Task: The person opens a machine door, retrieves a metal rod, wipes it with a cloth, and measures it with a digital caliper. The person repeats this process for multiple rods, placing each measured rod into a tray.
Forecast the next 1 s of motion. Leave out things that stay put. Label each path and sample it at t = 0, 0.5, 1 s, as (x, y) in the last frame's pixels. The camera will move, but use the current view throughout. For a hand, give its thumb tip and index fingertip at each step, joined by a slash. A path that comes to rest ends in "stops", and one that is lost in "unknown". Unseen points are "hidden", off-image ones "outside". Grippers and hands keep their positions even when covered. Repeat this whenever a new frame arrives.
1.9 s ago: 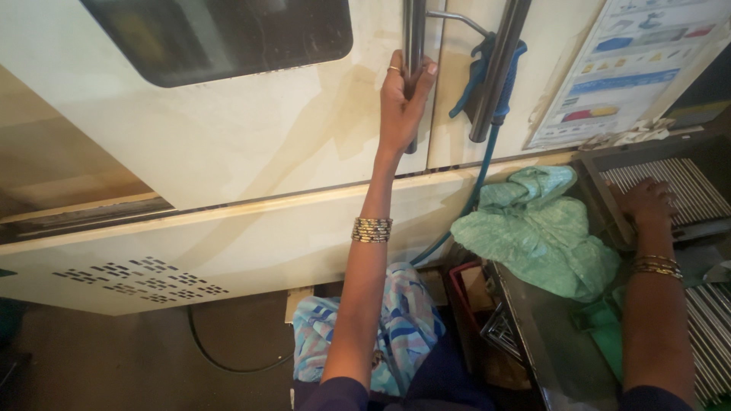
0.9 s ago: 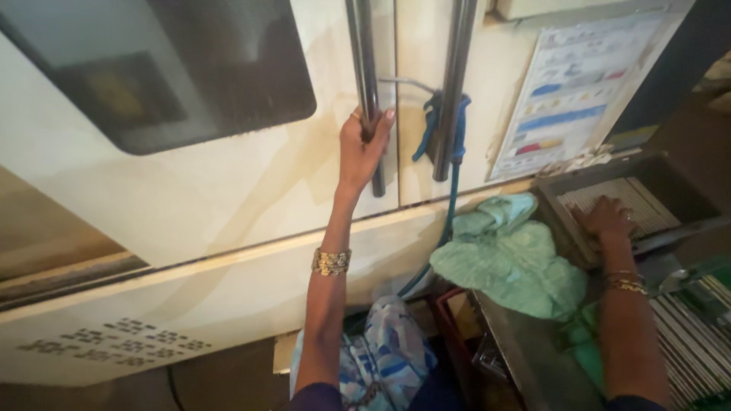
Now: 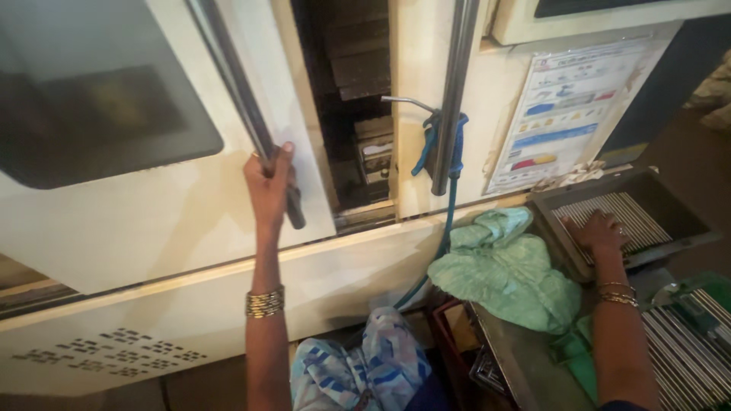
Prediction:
white sliding machine door with window: (143, 154) (105, 191) (59, 213)
left hand: (289, 147)/(284, 166) (176, 100)/(176, 129) (138, 116)/(141, 153)

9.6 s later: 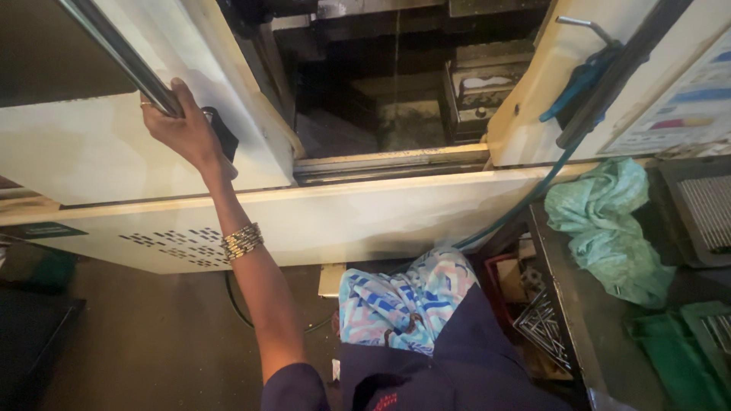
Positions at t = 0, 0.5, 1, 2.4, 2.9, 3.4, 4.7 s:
white sliding machine door with window: (120, 105) (117, 107) (129, 107) (135, 101) (132, 101) (125, 106) (125, 106)
thin shiny metal rod: hidden hidden hidden (517, 182) (511, 191) (505, 209) (462, 251)
left hand: (172, 76)/(175, 94) (173, 78)/(177, 92) (175, 79)/(171, 86) (170, 78)/(163, 85) (178, 93)/(145, 86) (469, 249)/(470, 226) (464, 261)/(475, 252)

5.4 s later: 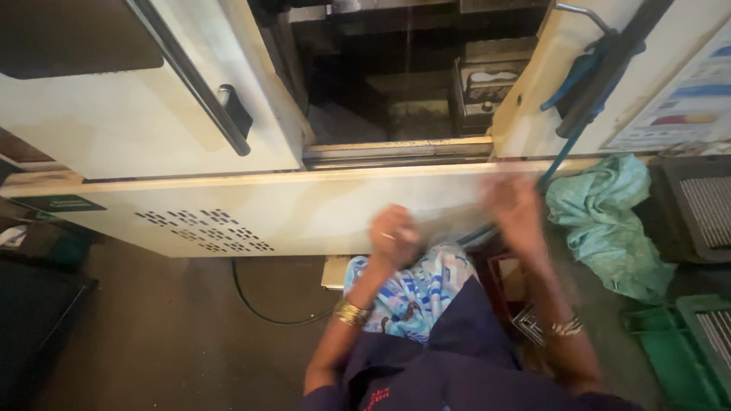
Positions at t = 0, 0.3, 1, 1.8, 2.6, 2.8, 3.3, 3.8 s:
white sliding machine door with window: (143, 85) (143, 85) (127, 84) (118, 82) (119, 82) (121, 81) (122, 81) (119, 72)
blue air blow gun with hose: (589, 71) (589, 71) (646, 108) outside outside outside outside (691, 28)
thin shiny metal rod: (405, 236) (343, 186) (149, 31) (159, 47) (163, 45) (163, 43) (166, 45) (153, 44)
left hand: (413, 220)/(411, 222) (231, 134)/(236, 128) (161, 33)/(125, 9) (167, 43)/(135, 22) (173, 44)/(140, 23) (173, 45)/(144, 24) (175, 44)/(144, 25) (165, 44)/(133, 27)
right hand: (486, 192)/(492, 174) (605, 94)/(601, 81) (612, 125)/(600, 89) outside/(387, 1) outside/(386, 10) outside/(386, 6) outside (657, 53)/(679, 44)

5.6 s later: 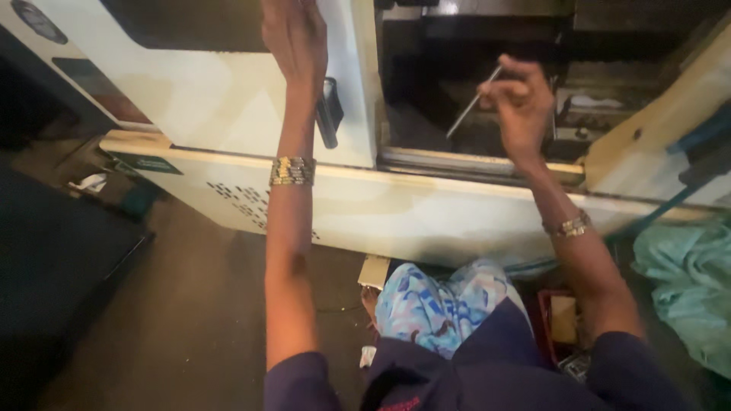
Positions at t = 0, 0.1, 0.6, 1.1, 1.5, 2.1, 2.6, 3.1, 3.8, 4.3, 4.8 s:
white sliding machine door with window: (226, 69) (226, 65) (236, 52) (240, 49) (240, 50) (239, 51) (242, 48) (236, 54) (236, 52) (233, 52) (230, 59)
thin shiny metal rod: (474, 102) (486, 64) outside outside outside hidden hidden hidden outside outside hidden
left hand: outside outside (292, 9)/outside (290, 14)/outside (290, 16)/outside (288, 18)/outside (287, 19)/outside (290, 19)/outside stops
right hand: (490, 83)/(506, 57) (503, 38)/(525, 12) outside outside outside outside outside outside outside outside outside

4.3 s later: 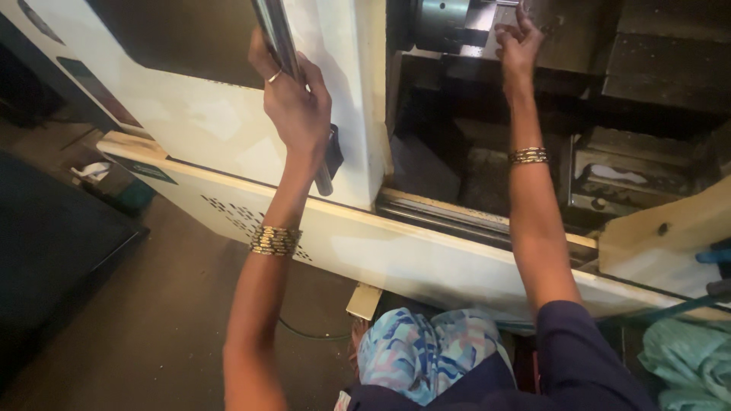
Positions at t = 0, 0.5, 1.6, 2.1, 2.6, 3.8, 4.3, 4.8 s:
white sliding machine door with window: (228, 91) (225, 97) (274, 110) (292, 90) (356, 103) (431, 108) (427, 102) (425, 109)
thin shiny metal rod: (505, 3) hidden hidden (536, 12) hidden hidden hidden hidden
light green cloth: (690, 363) (690, 363) (690, 363) (690, 363) (690, 363) (690, 363) (690, 363) (675, 359)
left hand: (298, 59)/(259, 27) (303, 60)/(259, 25) (322, 53)/(316, 78) (360, 82)/(351, 91) (521, 138)/(512, 137) (677, 207)/(658, 185) (647, 199)/(624, 159) (614, 199)/(601, 151)
right hand: (499, 16)/outside (476, 34)/(489, 22) outside outside unknown

